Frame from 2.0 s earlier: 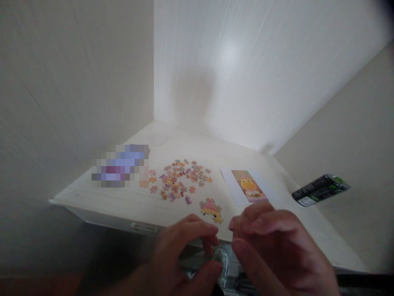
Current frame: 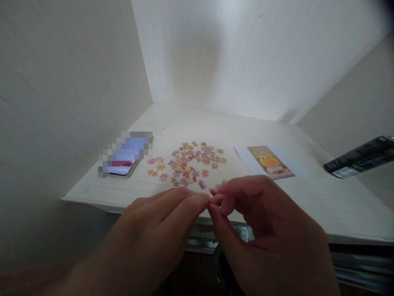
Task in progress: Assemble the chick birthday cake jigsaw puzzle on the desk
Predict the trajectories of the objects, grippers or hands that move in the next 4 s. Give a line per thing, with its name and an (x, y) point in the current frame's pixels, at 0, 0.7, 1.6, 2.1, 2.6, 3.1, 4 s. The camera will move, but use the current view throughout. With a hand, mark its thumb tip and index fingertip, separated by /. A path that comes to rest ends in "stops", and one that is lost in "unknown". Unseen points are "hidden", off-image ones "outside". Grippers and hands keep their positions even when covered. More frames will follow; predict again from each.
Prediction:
left hand: (192, 215)/(211, 208) (185, 207)/(189, 213) (162, 243)/(171, 245) (171, 271)/(180, 284) (163, 268)/(188, 264) unknown
right hand: (219, 213)/(221, 204) (201, 205)/(214, 196) (173, 265)/(200, 236) unknown

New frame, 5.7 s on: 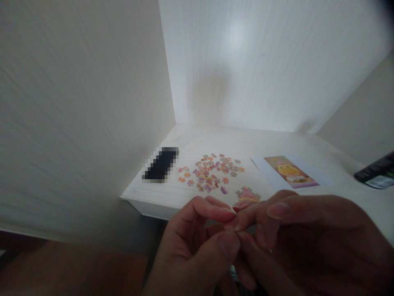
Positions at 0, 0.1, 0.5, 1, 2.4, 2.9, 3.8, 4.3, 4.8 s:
left hand: (239, 239)/(228, 223) (238, 235)/(228, 218) (229, 221)/(230, 199) (214, 212)/(213, 195) (204, 228)/(207, 235) (203, 249)/(209, 248) (195, 267)/(207, 272) (203, 235)/(218, 231) (207, 249)/(216, 260)

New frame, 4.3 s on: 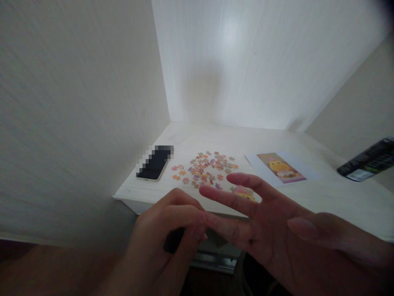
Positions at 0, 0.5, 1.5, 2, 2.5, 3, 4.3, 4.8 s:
left hand: (198, 230)/(211, 225) (201, 244)/(209, 253) (204, 261)/(203, 263) (206, 266)/(213, 295) (210, 229)/(216, 218) (220, 217)/(232, 213) (216, 207)/(223, 205) unknown
right hand: (305, 222)/(237, 177) (308, 233)/(239, 188) (281, 218)/(221, 189) (269, 213)/(219, 194) (304, 221)/(239, 172) unknown

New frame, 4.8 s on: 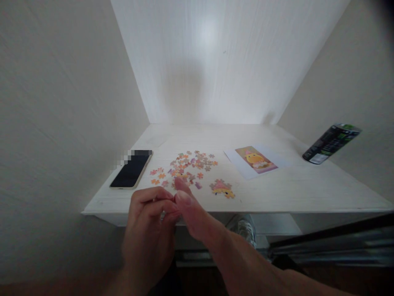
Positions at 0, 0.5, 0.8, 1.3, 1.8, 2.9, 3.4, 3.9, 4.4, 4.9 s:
right hand: outside/(166, 200) (186, 290)/(175, 183) (183, 239)/(174, 180) (206, 212)/(190, 172) (229, 185)/(203, 167) (185, 177)/(178, 171) (179, 176)/(178, 176) (180, 177)/(174, 173) (183, 176)/(175, 172) (205, 154)/(200, 152)

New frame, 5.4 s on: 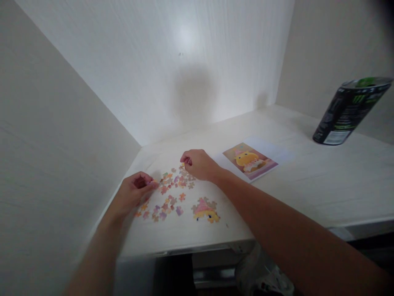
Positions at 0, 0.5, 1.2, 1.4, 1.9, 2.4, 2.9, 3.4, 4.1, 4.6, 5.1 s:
yellow puzzle piece with a dark spot: hidden hidden hidden hidden hidden hidden hidden (183, 202) (197, 224) (200, 221) (201, 222)
left hand: (160, 185)/(152, 185) (161, 178)/(156, 174) (166, 181)/(158, 174) (165, 181)/(158, 173) (166, 187)/(166, 187) (166, 186)/(165, 183) (177, 194)/(175, 187) (178, 213)/(177, 203) (199, 233)/(197, 227) (201, 229)/(200, 227) (197, 233)/(203, 230)
right hand: (188, 165)/(182, 164) (178, 173)/(173, 175) (172, 174)/(172, 179) (173, 173)/(172, 175) (181, 182)/(180, 185) (183, 175)/(175, 171) (176, 190)/(176, 183) (179, 175)/(181, 176) (184, 168)/(184, 169) stops

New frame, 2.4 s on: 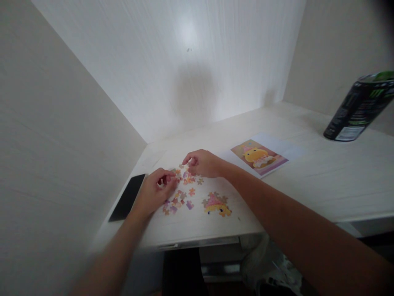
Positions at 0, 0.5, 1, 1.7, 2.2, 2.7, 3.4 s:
yellow puzzle piece with a dark spot: hidden hidden (194, 195) (210, 217) (212, 213) (213, 215) (214, 216)
left hand: (176, 181)/(175, 178) (188, 188)/(187, 181) (190, 206)/(189, 196) (212, 225)/(209, 220) (214, 221)/(212, 219) (210, 225)/(215, 222) (207, 229)/(216, 222)
right hand: (192, 170)/(184, 167) (188, 183)/(187, 177) (190, 169)/(191, 171) (194, 163)/(194, 164) stops

